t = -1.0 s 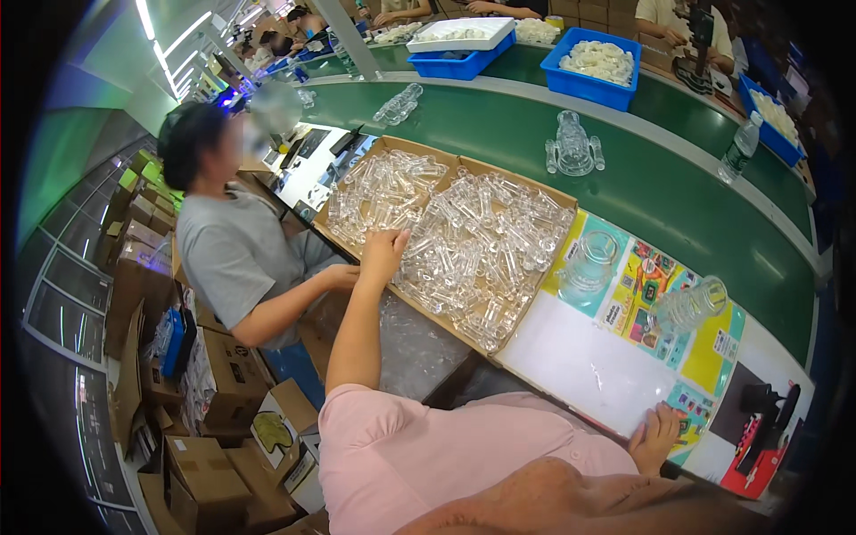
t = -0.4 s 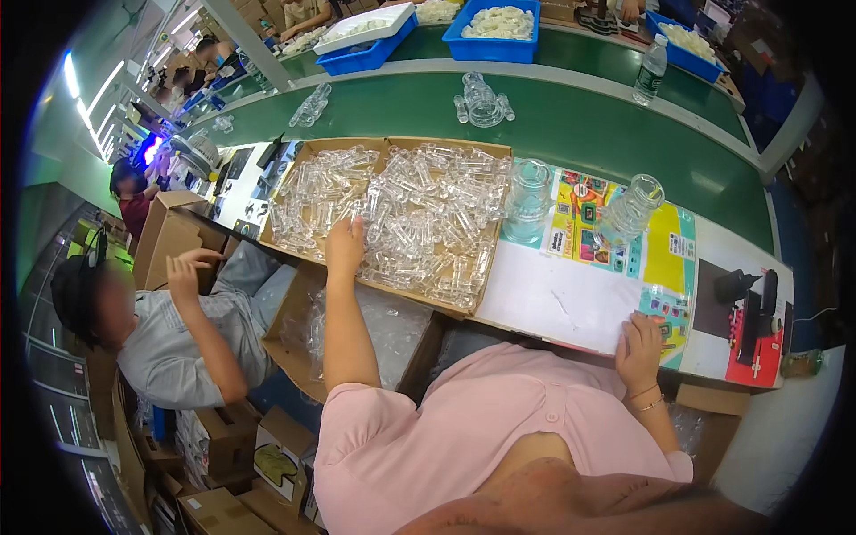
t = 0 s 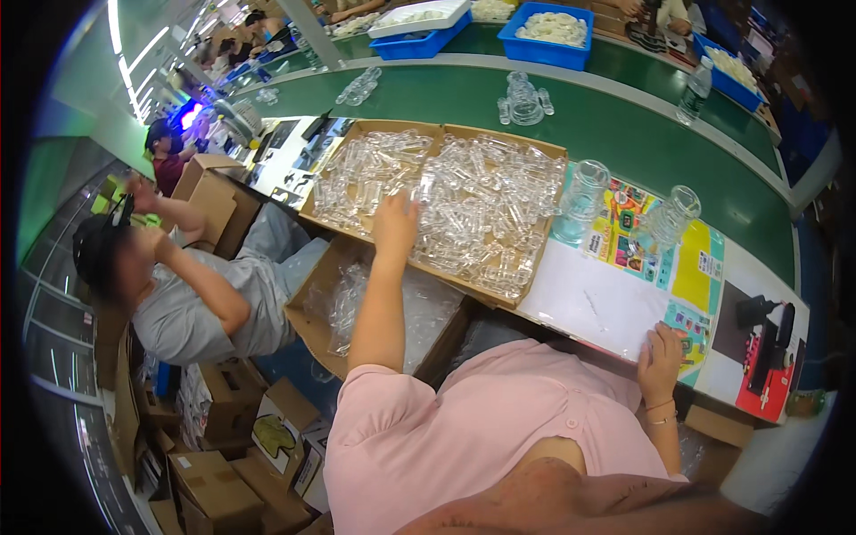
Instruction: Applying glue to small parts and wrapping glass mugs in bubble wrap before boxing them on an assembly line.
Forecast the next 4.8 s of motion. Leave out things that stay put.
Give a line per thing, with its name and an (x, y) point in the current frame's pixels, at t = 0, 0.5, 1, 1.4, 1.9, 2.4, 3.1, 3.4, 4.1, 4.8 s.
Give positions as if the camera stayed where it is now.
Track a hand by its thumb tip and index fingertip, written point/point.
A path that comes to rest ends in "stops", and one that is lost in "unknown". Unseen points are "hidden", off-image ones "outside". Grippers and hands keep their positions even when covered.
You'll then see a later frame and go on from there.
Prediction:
clear plastic rod-shaped part: hidden hidden (376, 199) (546, 277) (624, 305) (636, 327) (639, 325) (637, 324) (625, 325) (605, 346)
black glue bottle: (753, 312) (753, 312) (756, 317) (744, 297) (713, 346) (725, 359) (710, 375) (709, 372) (695, 396) (694, 404)
left hand: (417, 202)/(407, 197) (358, 192)/(346, 192) (381, 189)/(380, 186) (538, 284)/(540, 267) (621, 331)/(624, 305) (627, 353)/(634, 328) (628, 354)/(636, 329) (627, 352)/(635, 332) (624, 348)/(638, 333) (620, 364)/(628, 331)
right hand: (650, 348)/(654, 334) (748, 353)/(761, 352) (745, 320)/(765, 324) (732, 296)/(743, 298) (704, 366)/(725, 339) (741, 366)/(736, 333) (701, 382)/(715, 354) (703, 379)/(712, 353) (665, 405)/(697, 384) (663, 428)/(695, 407)

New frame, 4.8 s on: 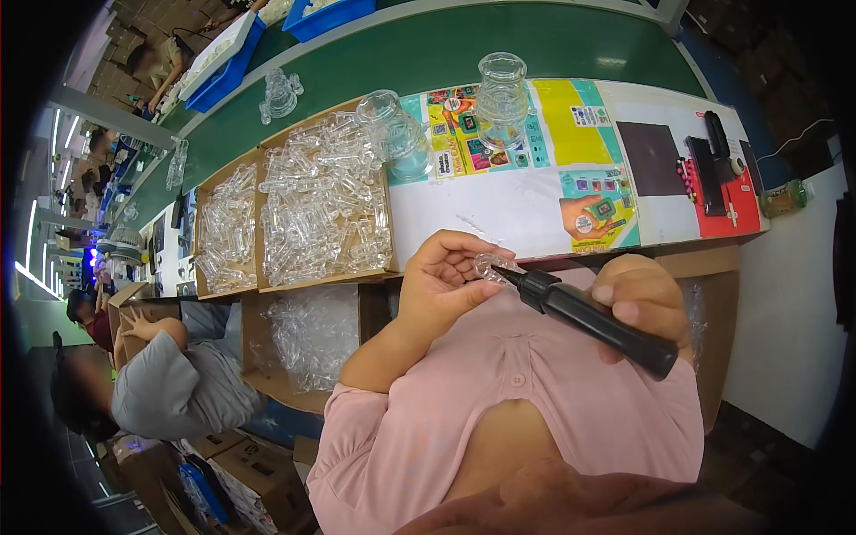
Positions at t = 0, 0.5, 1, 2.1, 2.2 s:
clear plastic rod-shaped part: (496, 267) (516, 266) (507, 244) (460, 158) (460, 158)
black glue bottle: (597, 322) (582, 341) (608, 275) (636, 176) (636, 174)
left hand: (498, 288)/(486, 243) (497, 282)/(475, 246) (496, 270)/(480, 243) (248, 381)/(240, 390) (254, 383)/(243, 395)
right hand: (590, 354)/(621, 311) (572, 365)/(600, 346) (619, 305)/(625, 242) (642, 168)/(629, 166) (641, 168)/(628, 166)

